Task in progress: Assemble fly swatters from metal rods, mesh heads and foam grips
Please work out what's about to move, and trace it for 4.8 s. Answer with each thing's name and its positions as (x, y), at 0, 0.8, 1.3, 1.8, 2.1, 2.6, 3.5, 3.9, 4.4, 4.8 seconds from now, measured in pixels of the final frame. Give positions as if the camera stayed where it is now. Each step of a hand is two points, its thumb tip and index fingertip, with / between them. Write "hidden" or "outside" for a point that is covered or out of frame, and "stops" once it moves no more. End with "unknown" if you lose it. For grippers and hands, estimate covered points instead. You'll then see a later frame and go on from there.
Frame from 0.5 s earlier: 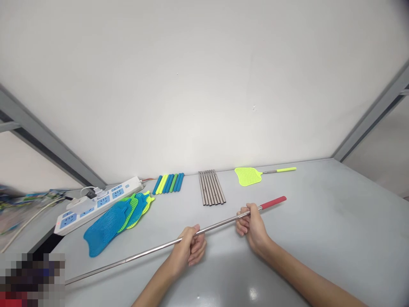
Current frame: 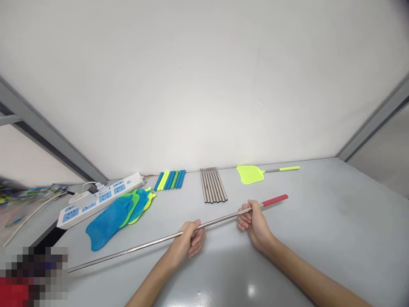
red fly swatter with telescopic metal rod: (161, 240) (162, 240) (161, 238) (159, 237) (157, 228) (161, 228) (165, 225) (168, 226) (171, 226) (174, 226)
left hand: (201, 219)/(193, 243) (201, 221)/(192, 245) (201, 219)/(193, 242) (201, 215)/(192, 238) (192, 210)/(185, 232) (193, 211)/(187, 231) (191, 214)/(183, 234) (195, 214)/(187, 235) (199, 214)/(190, 233) (202, 216)/(191, 235)
right hand: (248, 201)/(251, 216) (243, 206)/(248, 226) (241, 204)/(245, 224) (242, 201)/(251, 216) (249, 195)/(262, 208) (247, 197)/(252, 215) (244, 207)/(250, 230) (244, 208)/(248, 232) (244, 207)/(248, 232) (244, 210)/(248, 235)

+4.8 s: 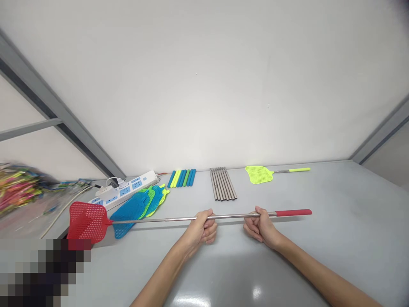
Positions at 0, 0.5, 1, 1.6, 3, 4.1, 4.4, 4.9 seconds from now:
red fly swatter with telescopic metal rod: (189, 218) (192, 219) (198, 213) (203, 220) (204, 238) (199, 233) stops
left hand: (214, 210)/(205, 226) (219, 210)/(211, 228) (232, 206)/(224, 221) (233, 205)/(227, 223) (242, 216)/(246, 230) (237, 209)/(239, 229) stops
right hand: (254, 207)/(258, 231) (253, 209)/(258, 232) (256, 205)/(261, 228) (257, 198)/(260, 217) (281, 184)/(289, 196) (275, 183)/(283, 194) (276, 184)/(285, 195) (278, 183)/(287, 195)

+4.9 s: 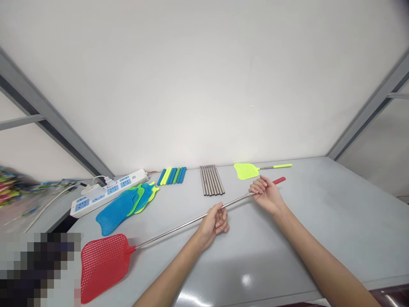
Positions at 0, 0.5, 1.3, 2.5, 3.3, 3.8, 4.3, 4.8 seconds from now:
red fly swatter with telescopic metal rod: (189, 223) (188, 223) (188, 223) (190, 233) (191, 231) (190, 231) (190, 232) (188, 235)
left hand: (223, 203)/(224, 218) (222, 203)/(224, 217) (223, 204)/(228, 211) (227, 210)/(223, 224) (226, 212)/(220, 223) (226, 212)/(220, 225) (228, 213)/(221, 226) (230, 215)/(225, 229)
right hand: (260, 177)/(267, 187) (260, 178)/(267, 188) (260, 178)/(267, 187) (260, 183)/(266, 194) (258, 185)/(263, 197) (254, 188)/(260, 201) (252, 191)/(257, 203) (247, 196)/(251, 208)

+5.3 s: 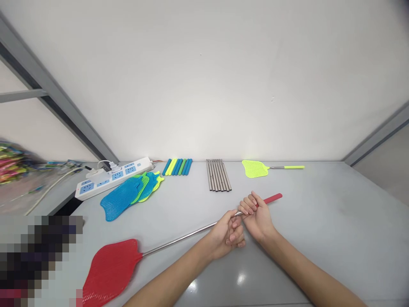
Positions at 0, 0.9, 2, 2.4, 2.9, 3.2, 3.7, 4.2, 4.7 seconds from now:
red fly swatter with telescopic metal rod: (192, 234) (197, 234) (196, 224) (196, 222) (195, 223) (197, 227) (213, 208) (220, 195) (222, 199)
left hand: (237, 212)/(234, 227) (239, 209)/(242, 225) (239, 210)/(239, 225) (238, 210)/(237, 225) (239, 210)/(236, 228) (238, 206)/(242, 228) (226, 199)/(234, 214) (193, 186)/(200, 189) (187, 188)/(187, 195)
right hand: (253, 193)/(257, 205) (268, 186)/(275, 196) (268, 190)/(275, 203) (268, 192)/(273, 204) (266, 194)/(271, 206) (268, 187)/(275, 199) (284, 182)/(290, 192) (290, 186)/(298, 194) (287, 188)/(293, 196)

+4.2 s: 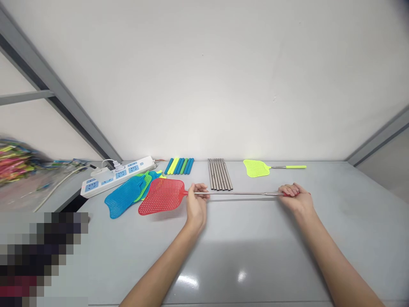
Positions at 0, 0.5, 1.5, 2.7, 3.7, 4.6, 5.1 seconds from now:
red fly swatter with telescopic metal rod: (221, 194) (223, 197) (217, 206) (218, 208) (220, 206) (234, 198) (232, 199)
left hand: (195, 184)/(202, 187) (189, 186)/(188, 193) (189, 197)/(188, 207) (192, 198)/(191, 208) (195, 197)/(193, 206) (203, 188)/(209, 198) (203, 189)/(206, 203)
right hand: (291, 186)/(299, 193) (288, 187)/(294, 195) (275, 192)/(281, 203) (273, 193)/(279, 203) (271, 193)/(277, 203) (288, 188)/(295, 197) (284, 191)/(290, 200)

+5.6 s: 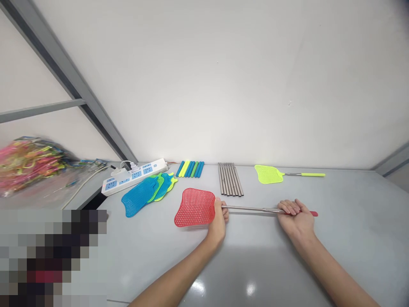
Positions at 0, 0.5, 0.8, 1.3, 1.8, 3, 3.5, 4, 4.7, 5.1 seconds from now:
red fly swatter with telescopic metal rod: (243, 208) (243, 209) (243, 208) (242, 210) (241, 213) (246, 209) (255, 208) (261, 218) (256, 222) (252, 223)
left hand: (219, 195)/(221, 211) (220, 195)/(223, 211) (220, 196)/(223, 211) (219, 196)/(222, 212) (221, 199)/(222, 217) (246, 213)/(253, 236) (241, 207)/(248, 202) (250, 225)/(245, 239) (244, 227)/(243, 241) (241, 225)/(241, 240)
right hand: (293, 201)/(300, 212) (291, 202)/(299, 212) (290, 203)/(298, 213) (289, 204)/(297, 214) (290, 204)/(298, 215) (296, 201)/(303, 213) (302, 195)/(309, 207) (312, 185)/(318, 198) (303, 189)/(307, 202) (295, 191)/(299, 205)

